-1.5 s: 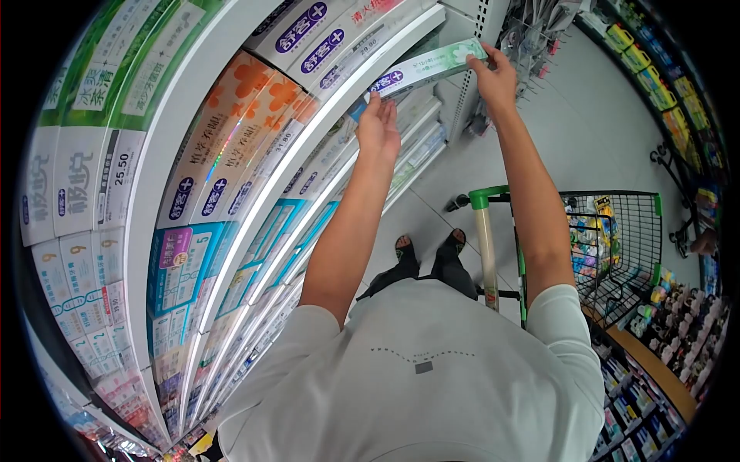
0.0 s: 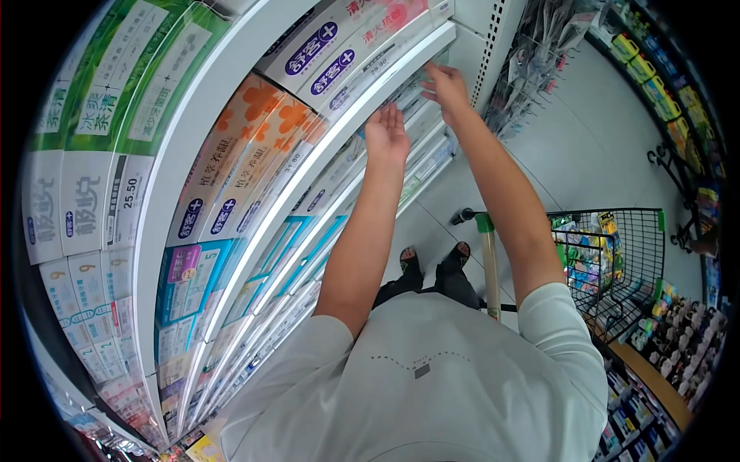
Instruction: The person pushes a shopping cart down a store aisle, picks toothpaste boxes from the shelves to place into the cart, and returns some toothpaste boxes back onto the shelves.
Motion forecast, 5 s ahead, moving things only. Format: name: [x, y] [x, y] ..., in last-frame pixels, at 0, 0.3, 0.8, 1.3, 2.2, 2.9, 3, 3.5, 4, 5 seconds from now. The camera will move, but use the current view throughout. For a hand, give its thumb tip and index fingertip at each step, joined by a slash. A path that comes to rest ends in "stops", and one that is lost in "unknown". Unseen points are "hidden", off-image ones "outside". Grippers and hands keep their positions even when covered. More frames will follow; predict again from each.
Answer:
pale green toothpaste box: [407, 90] [404, 91] [395, 108] [395, 108] [395, 108] [395, 108] [395, 108] [395, 108] [395, 108] [401, 102]
left hand: [372, 106]/[381, 101] [377, 98]/[385, 94] [427, 138]/[432, 145] [436, 195]/[439, 199] [397, 202]/[400, 206] [383, 190]/[387, 193] [386, 186]/[389, 188] [387, 176]/[390, 175] [403, 156]/[397, 148] [399, 154]/[385, 143]
right hand: [424, 63]/[436, 68] [412, 73]/[423, 71] [429, 86]/[431, 83] [451, 127]/[452, 126] [401, 101]/[393, 79] [393, 104]/[368, 86] [394, 104]/[368, 86] [391, 100]/[375, 78] [420, 92]/[411, 72] [434, 72]/[444, 54]

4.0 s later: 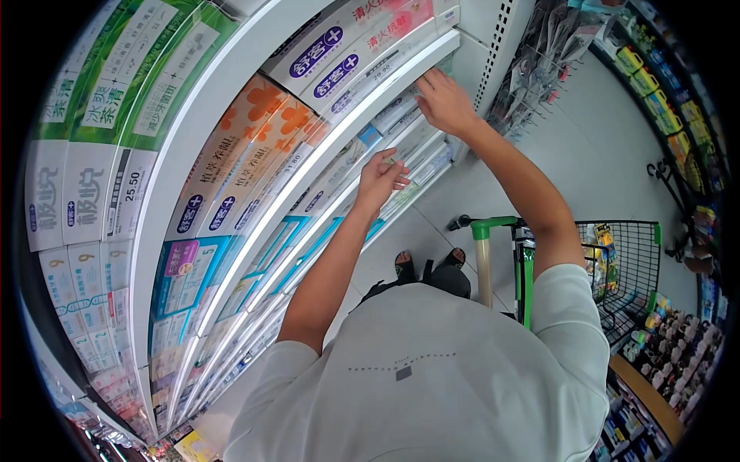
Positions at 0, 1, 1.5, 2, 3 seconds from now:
black wire shopping cart with green trim: [595, 273] [595, 273] [595, 273] [595, 273] [576, 380]
left hand: [402, 162]/[396, 153] [399, 159]/[385, 147] [400, 176]/[400, 170] [446, 214]/[448, 210] [485, 339]/[506, 320]
right hand: [422, 98]/[413, 79] [437, 78]/[448, 62] [452, 102]/[457, 94] [519, 260]/[526, 252] [516, 343]/[510, 346]

